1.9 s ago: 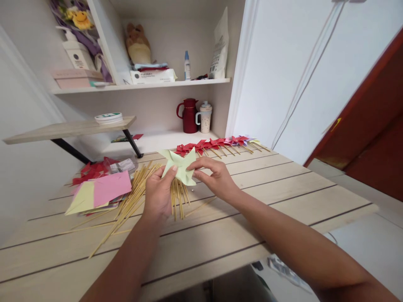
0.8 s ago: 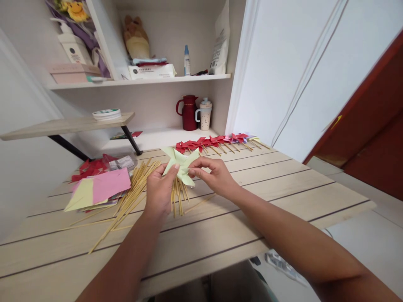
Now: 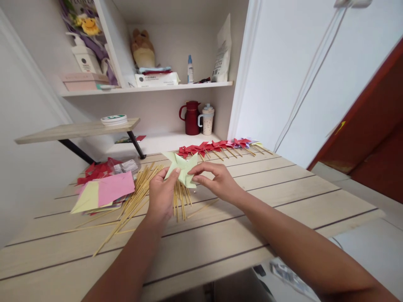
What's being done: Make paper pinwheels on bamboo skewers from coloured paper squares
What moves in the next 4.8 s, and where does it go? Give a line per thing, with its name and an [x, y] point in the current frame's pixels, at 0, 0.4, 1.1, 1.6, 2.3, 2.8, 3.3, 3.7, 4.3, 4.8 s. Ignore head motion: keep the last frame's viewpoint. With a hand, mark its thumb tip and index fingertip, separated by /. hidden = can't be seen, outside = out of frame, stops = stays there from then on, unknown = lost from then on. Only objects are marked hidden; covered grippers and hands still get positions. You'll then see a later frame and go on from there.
left hand: [181, 168]/[179, 163] [184, 169]/[181, 165] [179, 168]/[176, 163] [179, 167]/[176, 162] [187, 170]/[184, 165] [189, 171]/[186, 166] [191, 172]/[188, 167] [192, 172]/[190, 168] [195, 173]/[192, 167] [191, 171]/[187, 166]
right hand: [192, 178]/[189, 176] [192, 175]/[193, 180] [196, 172]/[190, 166] [199, 170]/[192, 165] [194, 173]/[195, 175] [197, 169]/[200, 174] [198, 168]/[201, 174] [199, 168]/[203, 174] [199, 169]/[203, 174] [192, 173]/[197, 176]

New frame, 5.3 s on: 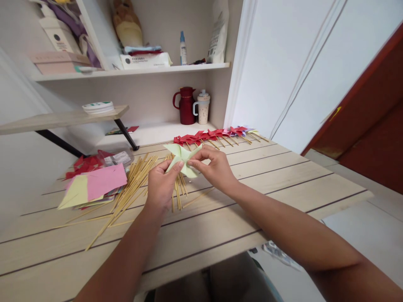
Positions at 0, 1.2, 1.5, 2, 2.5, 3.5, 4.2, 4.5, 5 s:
light green paper pinwheel: [184, 159] [183, 160] [183, 160] [182, 160] [182, 161] [183, 161] [183, 160] [179, 159] [181, 168]
left hand: [186, 161]/[184, 159] [188, 163]/[186, 159] [187, 163]/[186, 159] [186, 163]/[184, 159] [186, 163]/[184, 160] [187, 164]/[185, 160] [188, 165]/[185, 160] [181, 160]/[179, 155] [182, 170]/[183, 168]
right hand: [188, 161]/[193, 166] [187, 163]/[194, 167] [187, 162]/[193, 167] [186, 166]/[192, 168] [186, 164]/[192, 167] [186, 164]/[192, 167] [186, 166]/[193, 168] [199, 145]/[196, 142] [194, 152]/[191, 162]

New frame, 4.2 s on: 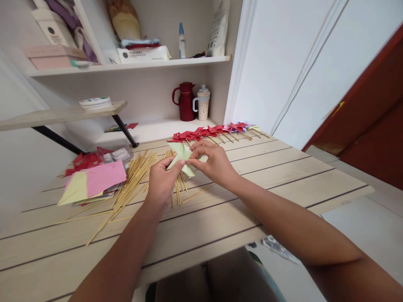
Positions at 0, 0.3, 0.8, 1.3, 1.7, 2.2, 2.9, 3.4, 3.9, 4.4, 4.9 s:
light green paper pinwheel: [183, 156] [178, 155] [180, 164] [195, 177] [199, 179] [175, 158] [180, 159] [182, 159] [183, 159] [181, 159] [183, 162]
left hand: [187, 160]/[185, 156] [180, 156]/[178, 151] [182, 167]/[182, 164] [192, 178]/[198, 179] [195, 178]/[199, 180] [174, 157]/[176, 155] [181, 160]/[181, 159] [183, 161]/[182, 160] [183, 161]/[182, 161] [180, 160]/[180, 161] [183, 162]/[182, 163]
right hand: [185, 162]/[192, 164] [199, 140]/[195, 138] [193, 147]/[191, 158] [194, 146]/[189, 152] [197, 142]/[200, 124] [196, 141]/[191, 140] [179, 160]/[181, 157] [180, 162]/[182, 160] [181, 160]/[184, 157] [181, 162]/[184, 161] [183, 163]/[184, 161]

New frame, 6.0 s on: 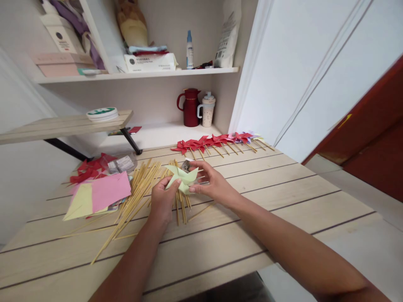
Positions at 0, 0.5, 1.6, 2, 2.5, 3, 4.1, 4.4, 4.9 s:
light green paper pinwheel: [182, 178] [187, 178] [191, 179] stops
left hand: [182, 180]/[179, 178] [186, 180]/[185, 178] [193, 182]/[192, 185] [191, 181]/[190, 176] [188, 180]/[187, 176] [188, 180]/[187, 178] [190, 181]/[188, 184] [190, 182]/[187, 185] [188, 183]/[186, 188]
right hand: [188, 189]/[188, 166] [187, 183]/[187, 177] [191, 180]/[198, 190] [189, 181]/[190, 184] [191, 179]/[193, 183] stops

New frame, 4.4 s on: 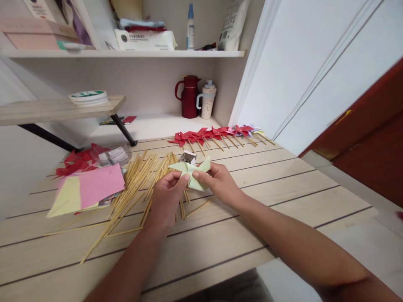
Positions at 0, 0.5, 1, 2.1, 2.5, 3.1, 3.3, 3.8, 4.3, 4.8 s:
light green paper pinwheel: [191, 172] [190, 172] [189, 167] [200, 160] [193, 167] [202, 158] [201, 158] [196, 164] [189, 167] [188, 168]
left hand: [191, 176]/[187, 179] [188, 176]/[185, 182] [187, 180]/[186, 188] [195, 192]/[205, 182] [190, 189]/[200, 178] [191, 191]/[196, 185] [185, 183]/[179, 169] [181, 179]/[174, 165] [179, 181]/[179, 168] [180, 182]/[181, 171]
right hand: [192, 173]/[194, 177] [191, 173]/[194, 177] [194, 170]/[197, 174] [201, 162]/[202, 161] [195, 170]/[195, 170] [204, 159]/[206, 161] [203, 158]/[205, 160] [198, 164]/[197, 164] [192, 172]/[191, 172] [192, 173]/[191, 173]

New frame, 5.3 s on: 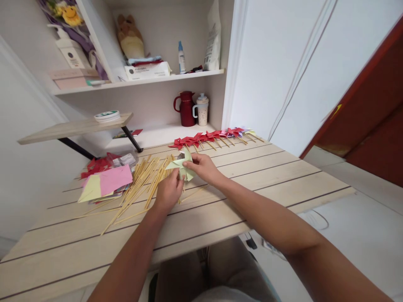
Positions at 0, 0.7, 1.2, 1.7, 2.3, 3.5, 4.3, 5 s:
left hand: [182, 177]/[182, 177] [181, 173]/[178, 167] [177, 170]/[167, 157] [178, 173]/[174, 160] [176, 173]/[176, 162] [183, 176]/[183, 164] [184, 178]/[184, 164] [186, 181]/[184, 164]
right hand: [183, 164]/[185, 167] [184, 161]/[188, 167] [183, 159]/[186, 167] [189, 152]/[187, 168] [183, 172]/[176, 155] [183, 167]/[180, 166] [184, 166]/[179, 166] [187, 167]/[181, 167]

